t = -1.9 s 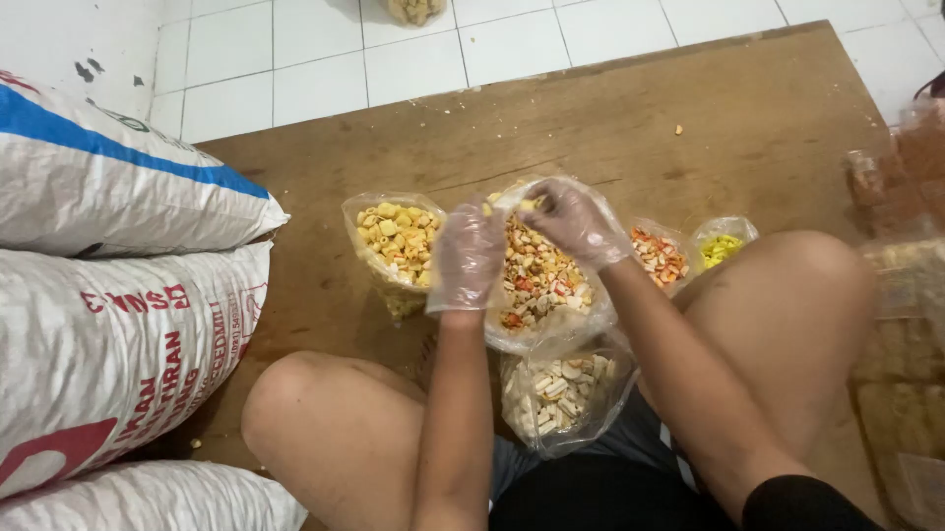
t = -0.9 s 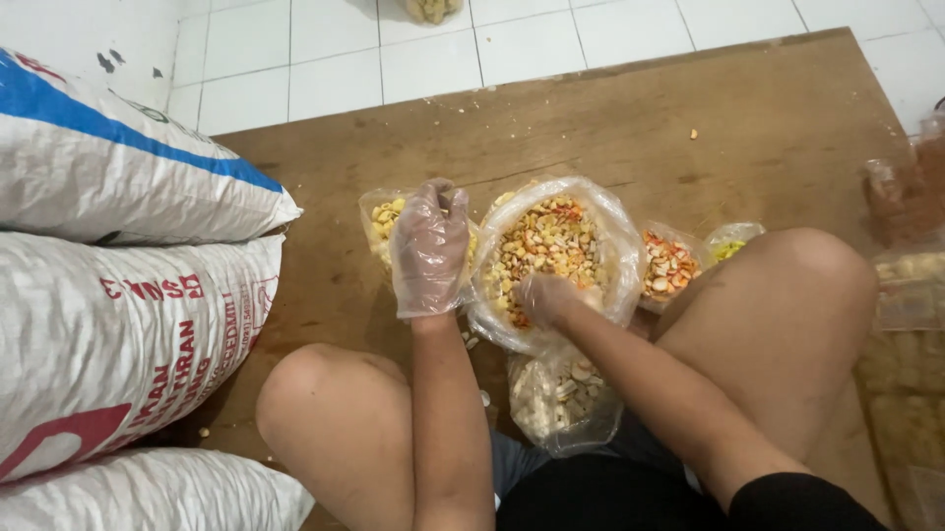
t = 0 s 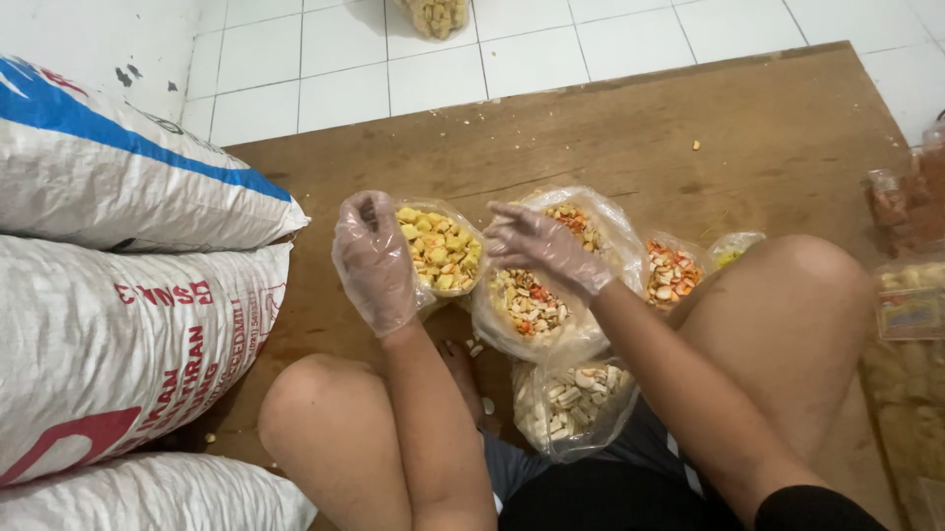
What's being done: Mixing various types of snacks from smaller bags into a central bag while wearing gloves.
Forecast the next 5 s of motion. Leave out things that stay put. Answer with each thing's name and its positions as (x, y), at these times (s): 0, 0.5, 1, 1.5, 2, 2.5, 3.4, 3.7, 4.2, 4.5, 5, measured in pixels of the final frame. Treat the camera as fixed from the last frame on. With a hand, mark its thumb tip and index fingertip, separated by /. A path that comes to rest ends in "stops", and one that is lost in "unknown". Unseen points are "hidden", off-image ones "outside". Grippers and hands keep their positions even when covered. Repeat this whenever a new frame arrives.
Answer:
left hand: (385, 192)/(380, 195) (562, 263)/(556, 261) (546, 309)/(532, 310) (538, 308)/(533, 310) (543, 305)/(536, 308) (548, 313)/(541, 304) (529, 281)/(525, 288) (540, 278)/(534, 275) (536, 284)/(535, 288) (548, 261)/(542, 253) (529, 249)/(532, 239)
right hand: (497, 232)/(490, 206) (567, 311)/(578, 290) (568, 317)/(582, 301) (564, 289)/(572, 290) (545, 254)/(549, 235) (528, 237)/(539, 230) (538, 287)/(541, 264) (554, 300)/(547, 277) (556, 261)/(557, 247) (570, 233)/(566, 227) (565, 245)/(570, 237)

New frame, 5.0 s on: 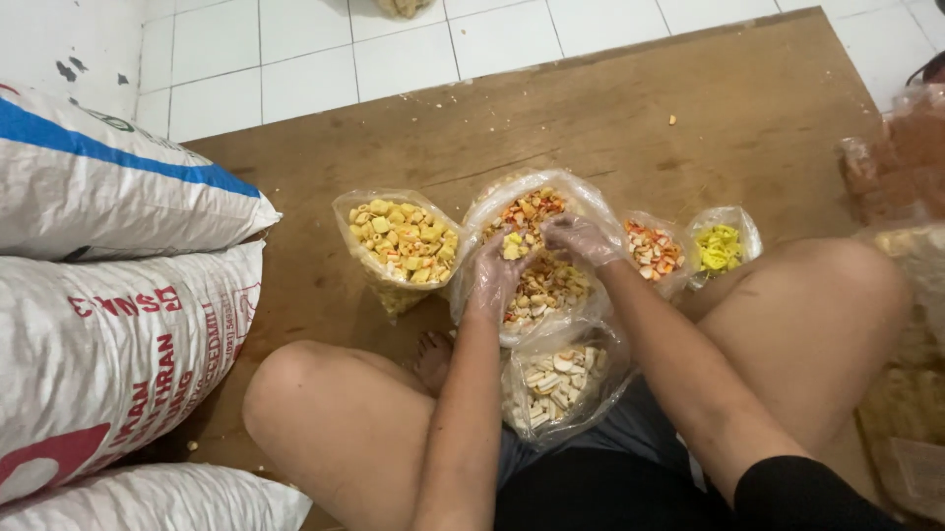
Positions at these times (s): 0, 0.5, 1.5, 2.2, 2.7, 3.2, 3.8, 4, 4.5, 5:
handful of pale yellow snack pieces: (514, 246) (527, 237) (513, 226) (471, 206) hidden hidden hidden hidden hidden hidden
left hand: (503, 238)/(506, 227) (514, 235)/(516, 221) (505, 222)/(511, 213) (454, 187)/(465, 183) (432, 202)/(413, 204) (536, 231)/(534, 215) (539, 284)/(527, 273) (519, 286)/(526, 279) (509, 286)/(524, 279) (520, 293)/(529, 286)
right hand: (541, 231)/(546, 222) (543, 206)/(550, 205) (557, 195)/(549, 197) (559, 184)/(549, 185) (545, 183)/(536, 183) (545, 319)/(535, 315) (546, 306)/(546, 268) (553, 290)/(556, 277) (538, 226)/(541, 204) (544, 262)/(539, 259)

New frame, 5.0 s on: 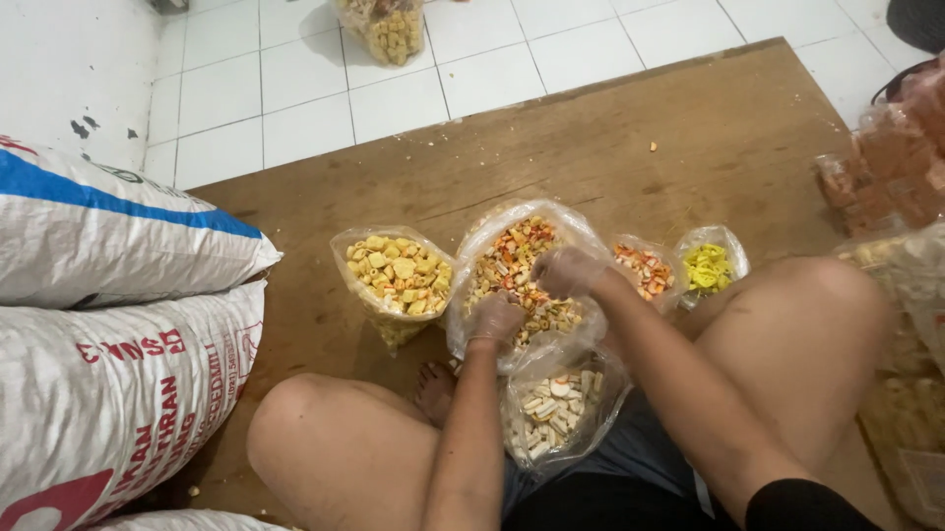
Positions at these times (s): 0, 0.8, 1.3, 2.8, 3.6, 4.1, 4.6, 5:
small pale snack piece: hidden (541, 225) (475, 269) hidden hidden hidden hidden hidden
left hand: (517, 321)/(525, 314) (521, 273)/(523, 273) (505, 300)/(507, 295) (473, 230)/(494, 229) (479, 221)/(492, 204) (480, 226)/(496, 208) (488, 225)/(505, 210) (504, 225)/(517, 215)
right hand: (538, 290)/(533, 287) (545, 233)/(536, 209) (483, 277)/(468, 257) (517, 237)/(520, 224) (520, 242)/(513, 229) (514, 269)/(510, 233) (511, 264)/(513, 225) (520, 258)/(524, 248)

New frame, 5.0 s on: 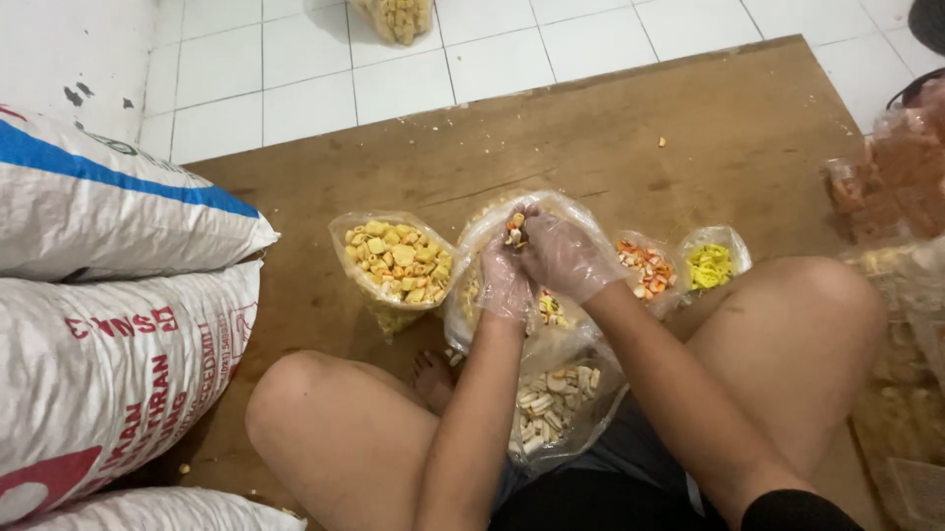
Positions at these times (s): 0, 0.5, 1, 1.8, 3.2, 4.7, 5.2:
handful of orange and white snack pieces: (515, 230) (514, 232) (517, 236) (526, 245) (508, 247) (463, 225) hidden
left hand: (508, 220)/(521, 210) (496, 222)/(512, 208) (501, 224)/(516, 211) (513, 210)/(527, 210) (458, 230)/(512, 210) (403, 226)/(455, 188) (339, 233)/(390, 205)
right hand: (523, 255)/(527, 245) (556, 252)/(546, 245) (643, 239)/(656, 220) (527, 251)/(522, 234) (522, 251)/(518, 238) (474, 212)/(469, 190) (426, 222)/(422, 194)

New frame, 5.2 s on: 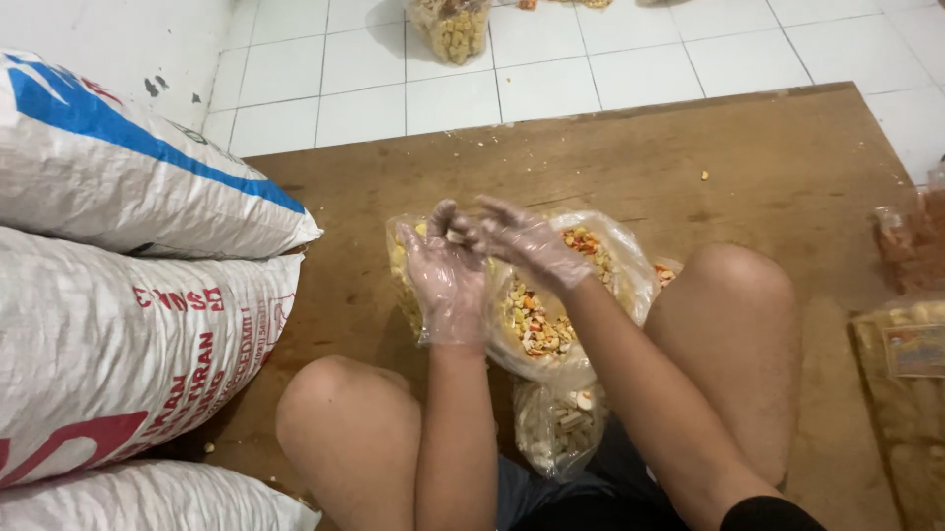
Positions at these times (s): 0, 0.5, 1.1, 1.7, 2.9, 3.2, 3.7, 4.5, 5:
left hand: (397, 228)/(448, 205) (473, 217)/(538, 194) (557, 246)/(565, 256) (540, 223)/(556, 237) (561, 318)/(536, 311) (555, 321)/(540, 319) (554, 317)/(545, 316) (540, 273)/(542, 290) (551, 309)/(540, 308)
right hand: (482, 225)/(478, 199) (521, 248)/(527, 230) (585, 387)/(576, 384) (534, 313)/(551, 299) (568, 329)/(582, 297) (571, 329)/(578, 313) (568, 314)/(575, 302) (592, 253)/(568, 237) (579, 246)/(575, 229)

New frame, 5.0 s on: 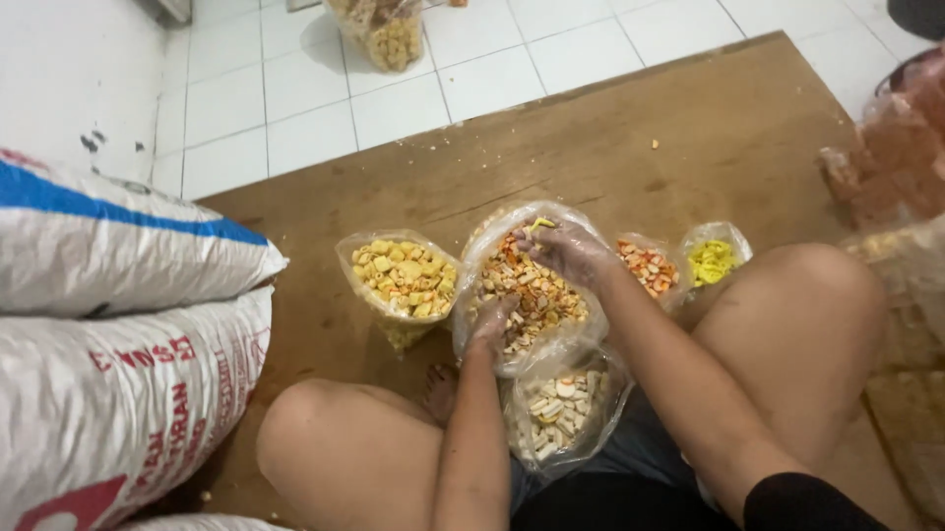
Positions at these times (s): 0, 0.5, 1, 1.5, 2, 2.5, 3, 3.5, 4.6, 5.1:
handful of yellow and white snack pieces: (540, 226) (536, 258) hidden hidden hidden hidden hidden hidden hidden hidden
yellow stick-shaped snack piece: hidden hidden hidden hidden hidden hidden (530, 211) (524, 297) hidden hidden
left hand: (524, 299)/(515, 300) (519, 305)/(516, 310) (505, 302)/(506, 303) (511, 304)/(506, 304) (511, 301)/(510, 301) (499, 296)/(506, 303) (503, 297)/(508, 305) (506, 301)/(502, 301) (509, 303)/(496, 304) (515, 249)/(513, 245)
right hand: (535, 234)/(530, 218) (533, 268)/(531, 262) (549, 275)/(545, 274) (533, 295)/(534, 294) (528, 291)/(530, 294) (521, 236)/(512, 210) (544, 209)/(531, 197) (517, 297)/(504, 296) (550, 413)/(561, 409) (535, 250)/(535, 240)

